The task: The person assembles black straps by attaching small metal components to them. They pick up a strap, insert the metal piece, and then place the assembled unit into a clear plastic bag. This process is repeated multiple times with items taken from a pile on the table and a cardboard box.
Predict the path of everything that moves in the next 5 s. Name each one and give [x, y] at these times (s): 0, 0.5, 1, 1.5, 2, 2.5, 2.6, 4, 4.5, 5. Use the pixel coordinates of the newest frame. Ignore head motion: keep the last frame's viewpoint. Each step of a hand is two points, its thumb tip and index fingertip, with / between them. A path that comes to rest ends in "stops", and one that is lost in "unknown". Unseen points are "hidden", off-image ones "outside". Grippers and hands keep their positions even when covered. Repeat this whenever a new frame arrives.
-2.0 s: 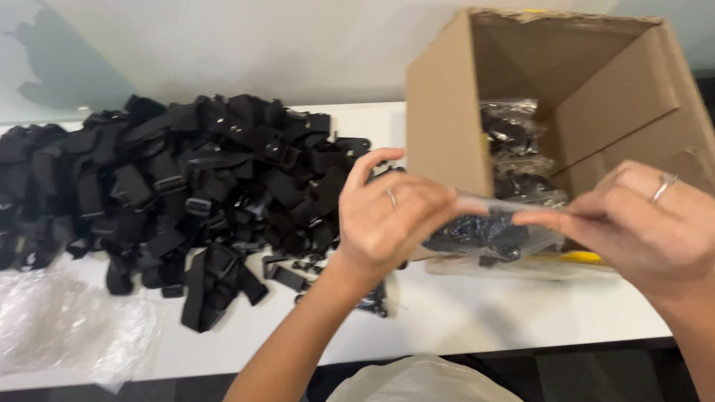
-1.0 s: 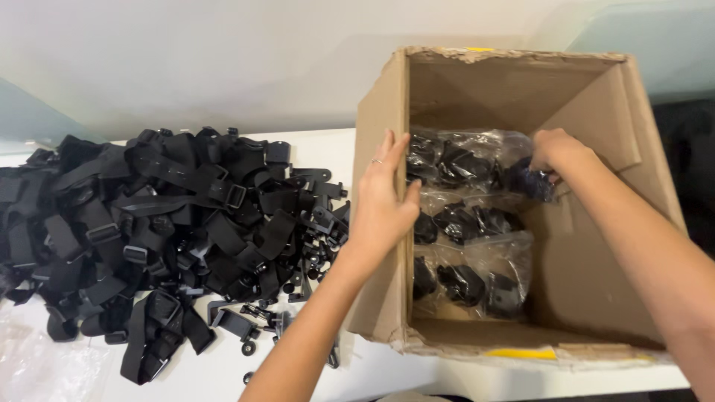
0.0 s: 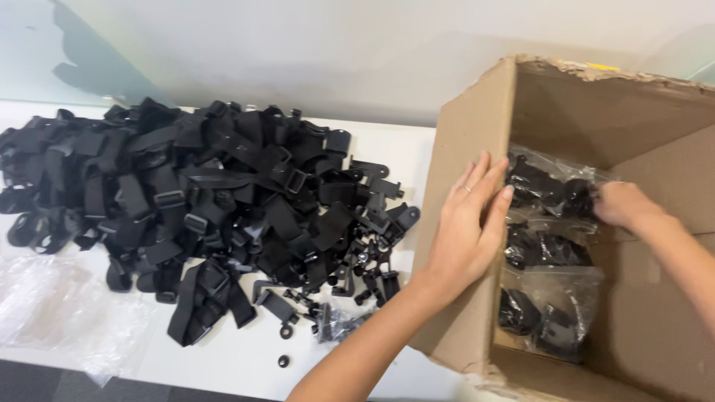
clear bag with black strap inside: [581, 198] [529, 204] hidden hidden hidden hidden hidden hidden hidden hidden
black strap with mount: [240, 125] [240, 125] [190, 147] [249, 174] [328, 238] [296, 271] [287, 278] [301, 293] [298, 283] [308, 276]
black thumb screw: hidden hidden hidden hidden hidden hidden hidden hidden [296, 296] [249, 295]
left hand: [505, 194]/[503, 162] [295, 251]/[298, 235] [141, 167]/[108, 159] [150, 191]/[160, 194] [229, 291]/[247, 272] [194, 307]/[217, 300] [198, 309]/[214, 301] [176, 312]/[199, 295] [184, 302]/[206, 289] [186, 302]/[211, 292]
right hand: [596, 202]/[594, 195] [481, 261]/[485, 209] [227, 250]/[239, 208] [215, 258]/[230, 240] [217, 269]/[223, 246] [309, 297]/[311, 282] [338, 302]/[339, 287] [327, 309]/[314, 287] [291, 300]/[289, 283] [259, 308]/[263, 283]

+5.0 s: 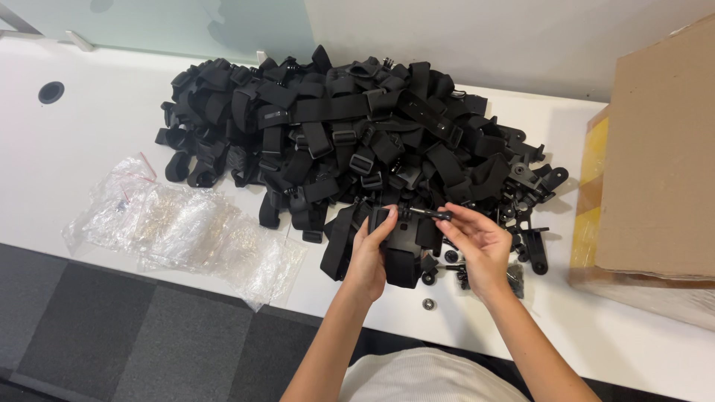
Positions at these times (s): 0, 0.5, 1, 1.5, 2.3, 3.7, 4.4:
black strap with mount: [403, 239] [419, 232] [428, 230] [422, 230] [416, 226] [429, 221] [434, 223]
black thumb screw: [433, 214] [441, 209] [457, 209] [451, 210] [444, 205] [456, 202] [460, 204]
left hand: [393, 210]/[399, 209] [410, 202]/[416, 202] [425, 202]/[429, 198] [422, 201]/[423, 198] [417, 197]/[417, 196] [431, 193]/[430, 191] [438, 193]/[436, 191]
right hand: [446, 225]/[448, 205] [453, 220]/[457, 197] [485, 206]/[481, 223] [474, 207]/[467, 204] [461, 208]/[467, 199] [470, 209]/[480, 192] [474, 208]/[472, 204]

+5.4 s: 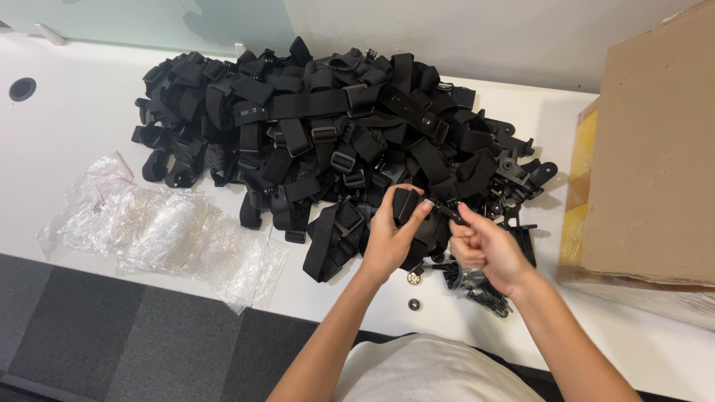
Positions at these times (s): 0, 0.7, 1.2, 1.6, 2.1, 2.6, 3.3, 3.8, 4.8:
black strap with mount: [420, 223] [418, 205] [431, 205] [422, 226] [410, 237] [399, 241] [395, 248] [365, 275] [358, 279]
clear zip bag: hidden hidden hidden hidden hidden [253, 271] [253, 271] [253, 271] [234, 245]
left hand: [431, 203]/[420, 194] [373, 192]/[410, 195] [395, 221]/[405, 186] [390, 208]/[402, 213] [407, 221]/[411, 214] [365, 209]/[389, 226] [404, 249]/[397, 218] [345, 248]/[356, 244] [261, 255]/[266, 247]
right hand: [467, 204]/[475, 238] [435, 242]/[437, 236] [444, 236]/[475, 186] [455, 215]/[434, 209] [451, 231]/[426, 207] [429, 250]/[420, 222] [451, 218]/[417, 212] [378, 274]/[385, 267] [368, 262]/[372, 247]

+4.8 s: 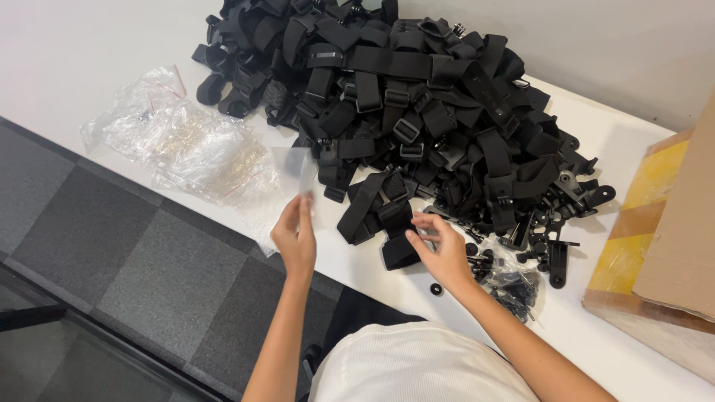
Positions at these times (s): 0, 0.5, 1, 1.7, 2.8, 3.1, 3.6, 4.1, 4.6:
black strap with mount: [401, 247] [410, 259] [410, 259] [410, 259] [401, 242] [400, 243] [395, 245] [398, 246] [420, 214]
clear zip bag: [286, 184] [379, 200] [436, 190] [449, 209] [368, 189] [353, 189] [356, 189] [351, 188] [351, 209]
left hand: [306, 202]/[310, 195] [334, 186]/[346, 178] [445, 231]/[439, 210] [432, 201]/[430, 189] [336, 171]/[339, 159] [319, 178]/[322, 166] [322, 176]/[325, 162] [312, 192]/[327, 170] [322, 197]/[333, 193]
right hand: [408, 235]/[413, 221] [434, 202]/[425, 185] [447, 205]/[474, 162] [445, 196]/[464, 175] [396, 262]/[402, 192] [402, 262]/[390, 200] [400, 260]/[392, 231] [410, 279]/[382, 247] [414, 231]/[420, 188]

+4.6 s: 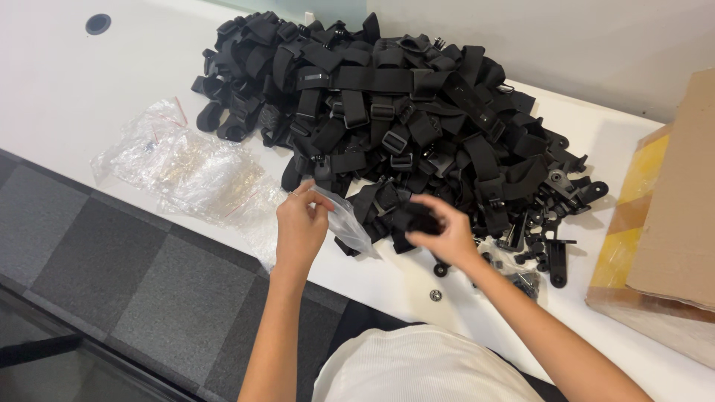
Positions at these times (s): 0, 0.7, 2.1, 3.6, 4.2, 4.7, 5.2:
black strap with mount: [413, 223] [399, 205] [399, 221] [426, 234] [435, 225] stops
clear zip bag: [344, 222] [369, 187] [380, 200] [425, 229] [434, 221] stops
left hand: [317, 213]/[327, 209] [370, 218]/[375, 177] [391, 240]/[390, 186] [389, 228]/[388, 220] [394, 207]/[378, 192] [406, 215]/[398, 200] [408, 215]/[405, 213]
right hand: [409, 240]/[411, 198] [397, 229]/[399, 183] [396, 210]/[404, 203] [465, 222]/[466, 211] [478, 207]/[500, 194] [470, 209]/[473, 203] [462, 217]/[466, 214]

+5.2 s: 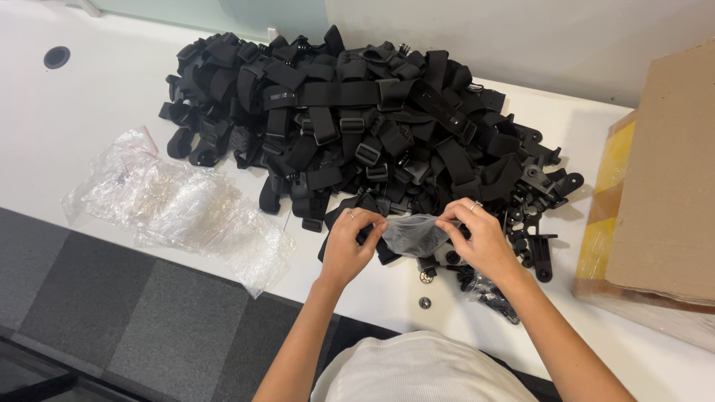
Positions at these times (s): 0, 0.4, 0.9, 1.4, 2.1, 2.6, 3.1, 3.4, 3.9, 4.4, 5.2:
black strap with mount: [412, 239] [410, 243] [410, 247] [413, 249] [523, 267] outside outside outside outside outside hidden
clear zip bag: [411, 234] [410, 239] [410, 243] [413, 246] [534, 264] outside outside outside outside outside hidden
black strap with mount: [499, 179] [499, 179] [499, 179] [499, 179] [499, 179] [499, 179] [499, 179] [499, 179] [499, 179] [499, 179] [473, 177]
left hand: [385, 226]/[381, 224] [393, 228]/[387, 224] [412, 231]/[404, 229] [418, 225]/[416, 223] [501, 234]/[458, 222] outside/[679, 167] [594, 115]/[600, 138] [556, 139]/[568, 157] [461, 171]/[471, 182] [411, 203]/[408, 199] [363, 207]/[364, 203]
right hand: [439, 223]/[443, 220] [433, 229]/[434, 222] [430, 235]/[432, 228] [426, 234]/[430, 226] [527, 257]/[571, 292] [592, 264]/[624, 211] outside [665, 203]/[670, 197] [706, 191]/[714, 186] [569, 226]/[563, 210] [473, 188]/[484, 176]

